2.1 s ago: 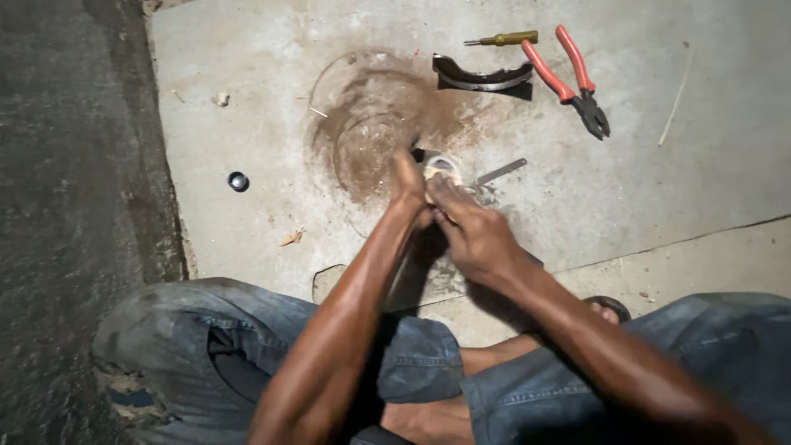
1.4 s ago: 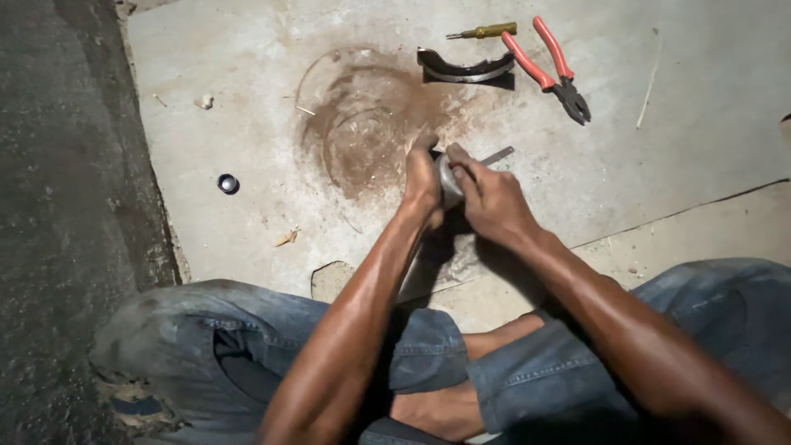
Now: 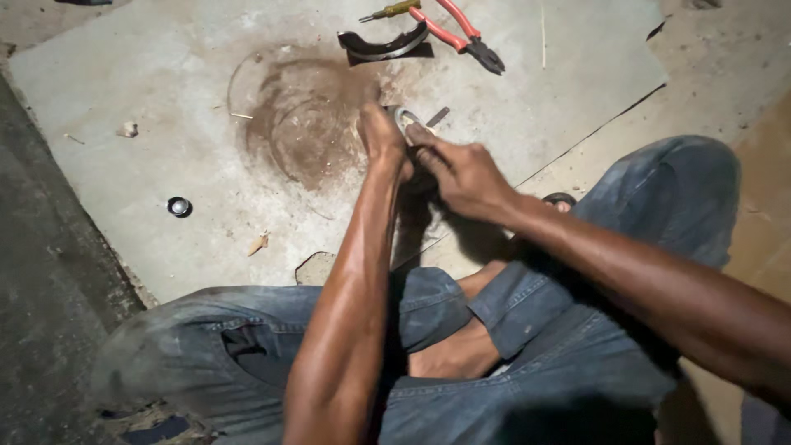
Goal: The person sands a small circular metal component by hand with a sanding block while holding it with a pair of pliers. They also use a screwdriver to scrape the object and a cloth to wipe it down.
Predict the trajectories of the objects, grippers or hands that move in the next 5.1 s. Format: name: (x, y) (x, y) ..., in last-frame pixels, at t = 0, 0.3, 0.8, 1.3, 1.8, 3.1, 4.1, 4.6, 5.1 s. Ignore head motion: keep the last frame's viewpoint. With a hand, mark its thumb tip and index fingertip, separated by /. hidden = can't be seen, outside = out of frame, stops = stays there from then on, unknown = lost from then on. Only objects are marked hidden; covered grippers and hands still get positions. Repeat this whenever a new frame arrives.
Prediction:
round silver metal component: (403, 121) (398, 125) (407, 133) (407, 138) (390, 142) (379, 146) (380, 134) (391, 135) (366, 139)
folded red sandpaper with cream backing: (409, 124) (412, 135) (422, 124) (421, 133) (408, 134) (386, 109) (397, 100) (394, 110) (391, 120)
left hand: (375, 92)/(395, 95) (378, 102)/(407, 95) (373, 95)/(395, 89) (373, 95)/(394, 96) (361, 107)/(395, 110) (348, 101)/(379, 113) (358, 113)/(361, 105) (357, 103)/(372, 102) (341, 115)/(353, 116)
right hand: (424, 142)/(412, 119) (424, 148)/(418, 134) (428, 143)/(414, 125) (430, 156)/(421, 141) (417, 161)/(401, 133) (416, 144)/(390, 122) (406, 128)/(389, 105) (427, 95)/(416, 87) (409, 143)/(385, 114)

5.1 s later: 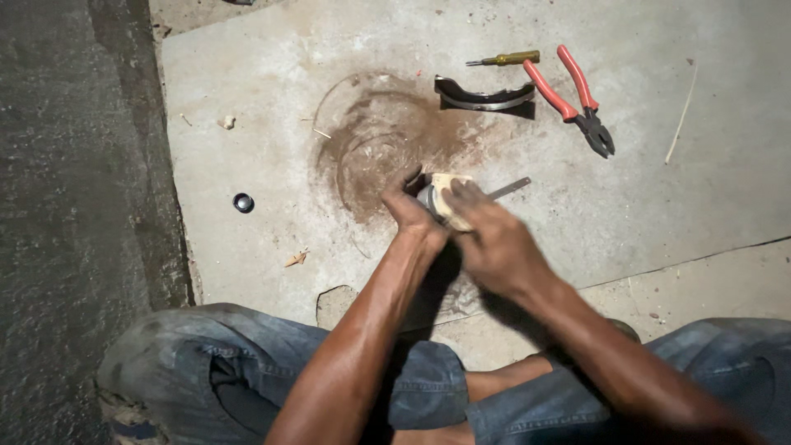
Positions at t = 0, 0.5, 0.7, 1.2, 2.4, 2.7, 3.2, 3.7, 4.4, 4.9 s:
round silver metal component: (430, 198) (433, 194) (436, 195) (438, 197) (446, 204) (455, 210) (455, 206) stops
folded red sandpaper with cream backing: (452, 198) (453, 195) (461, 190) (455, 202) (469, 190) (509, 180) (510, 184) (484, 194) (483, 199) (476, 214)
left hand: (412, 169)/(424, 171) (417, 165)/(430, 175) (416, 163)/(430, 167) (416, 162)/(431, 176) (425, 154)/(447, 174) (428, 157)/(444, 185) (422, 154)/(436, 176) (421, 166)/(442, 174) (422, 163)/(443, 175) (422, 157)/(441, 173)
right hand: (464, 228)/(449, 190) (467, 221)/(445, 190) (475, 220)/(453, 184) (458, 222)/(445, 197) (468, 213)/(457, 192) (520, 164)/(512, 165) (494, 182)/(496, 177) (471, 181)/(491, 194) (468, 189)/(495, 200) (463, 200)/(486, 204)

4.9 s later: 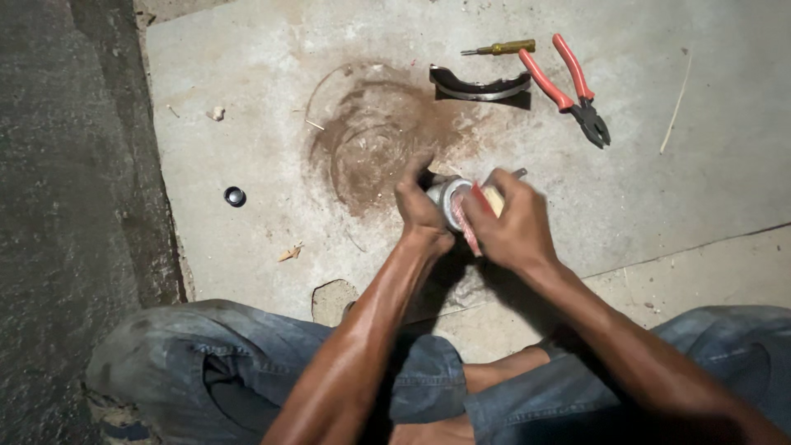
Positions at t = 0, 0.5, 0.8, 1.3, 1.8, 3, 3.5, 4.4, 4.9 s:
round silver metal component: (451, 203) (454, 202) (453, 203) (456, 205) (454, 201) (454, 204) (459, 204) (457, 210) (452, 222)
folded red sandpaper with cream backing: (480, 210) (501, 198) (492, 200) (492, 186) (488, 180) (486, 180) (493, 176) (484, 184) (470, 200)
left hand: (424, 152)/(443, 168) (420, 155)/(439, 175) (420, 154)/(444, 176) (426, 158)/(442, 166) (423, 162)/(430, 163) (419, 168)/(436, 164) (427, 167)/(441, 174) (423, 165)/(440, 168) (422, 150)/(475, 177)
right hand: (466, 196)/(489, 201) (486, 198)/(492, 173) (484, 194)/(480, 189) (470, 195)/(476, 187) (468, 195)/(475, 185) (470, 203)/(475, 199) (469, 196)/(474, 198) (466, 206)/(472, 198) (459, 218)/(465, 205)

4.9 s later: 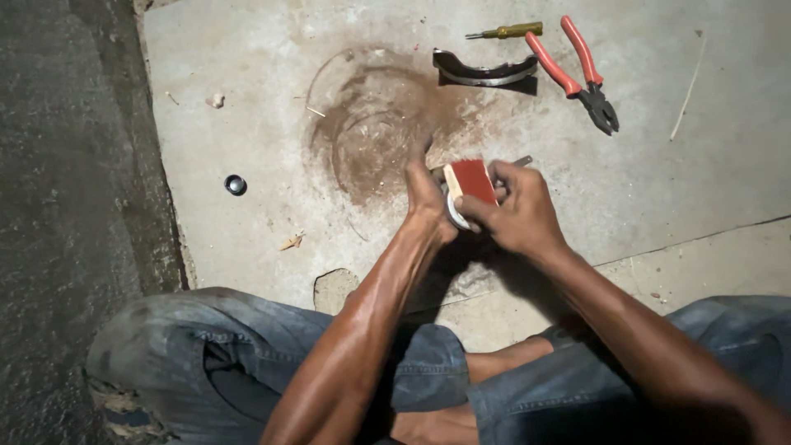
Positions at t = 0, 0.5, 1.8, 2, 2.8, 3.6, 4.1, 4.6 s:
round silver metal component: (452, 208) (455, 216) (454, 215) (454, 218) (468, 180) (469, 191) stops
folded red sandpaper with cream backing: (470, 184) (465, 183) (465, 185) (469, 196) (513, 153) (486, 158) stops
left hand: (421, 133)/(476, 162) (412, 135)/(477, 160) (421, 150)/(477, 171) (418, 152)/(478, 172) (456, 135)/(489, 156) (458, 169)/(480, 170) stops
right hand: (459, 203)/(465, 189) (458, 201)/(466, 194) (456, 207)/(467, 207) (457, 210)/(464, 204) (494, 154)/(496, 159) (469, 174)/(489, 199) (469, 169)/(479, 177) (478, 169)/(494, 189)

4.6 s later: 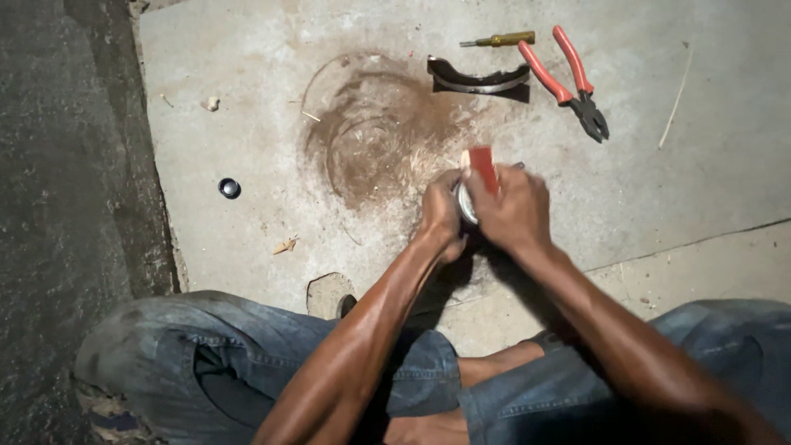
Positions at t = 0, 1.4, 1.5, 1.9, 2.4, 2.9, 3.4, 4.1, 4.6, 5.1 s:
round silver metal component: (465, 203) (466, 206) (460, 205) (457, 207) (456, 194) (454, 199) (451, 197) (458, 200) (450, 201) (444, 196)
folded red sandpaper with cream backing: (480, 168) (482, 172) (476, 185) (473, 187) (503, 178) (489, 171) (485, 170) (485, 175) (475, 196) (475, 200)
left hand: (456, 175)/(477, 175) (458, 173)/(479, 177) (453, 178)/(472, 179) (453, 179)/(475, 178) (444, 158)/(463, 166) (433, 171)/(445, 173) (430, 167)/(444, 169) (444, 167)/(455, 172) (444, 167)/(468, 178) (449, 164)/(468, 179)
right hand: (470, 179)/(486, 199) (470, 181)/(483, 196) (464, 183)/(478, 194) (464, 185)/(475, 199) (496, 181)/(497, 203) (473, 184)/(476, 205) (473, 181)/(483, 205) (472, 188)/(483, 202) (470, 202)/(472, 194) (469, 196)/(473, 195)

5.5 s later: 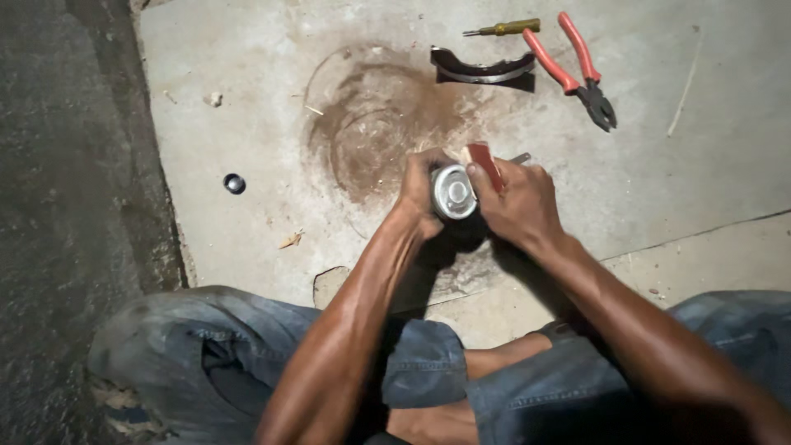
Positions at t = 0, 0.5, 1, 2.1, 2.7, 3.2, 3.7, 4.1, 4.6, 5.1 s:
round silver metal component: (454, 192) (459, 185) (463, 183) (456, 184) (446, 174) stops
folded red sandpaper with cream backing: (482, 164) (487, 156) (491, 172) (483, 177) (480, 168) (488, 160) (485, 163) (528, 147) (517, 154) (505, 165)
left hand: (447, 149)/(457, 159) (444, 153)/(459, 162) (455, 158)/(461, 168) (458, 165)/(459, 165) (428, 151)/(443, 150) (429, 150)/(446, 151) (439, 149)/(456, 154) (427, 148)/(461, 144) (430, 140)/(458, 147) (433, 135)/(457, 150)
right hand: (469, 175)/(478, 183) (473, 167)/(476, 192) (482, 161)/(482, 180) (474, 163)/(478, 185) (475, 173)/(480, 200) (472, 170)/(481, 197) (478, 168)/(483, 194) (514, 150)/(531, 164) (512, 159)/(530, 159) (511, 169)/(507, 152)

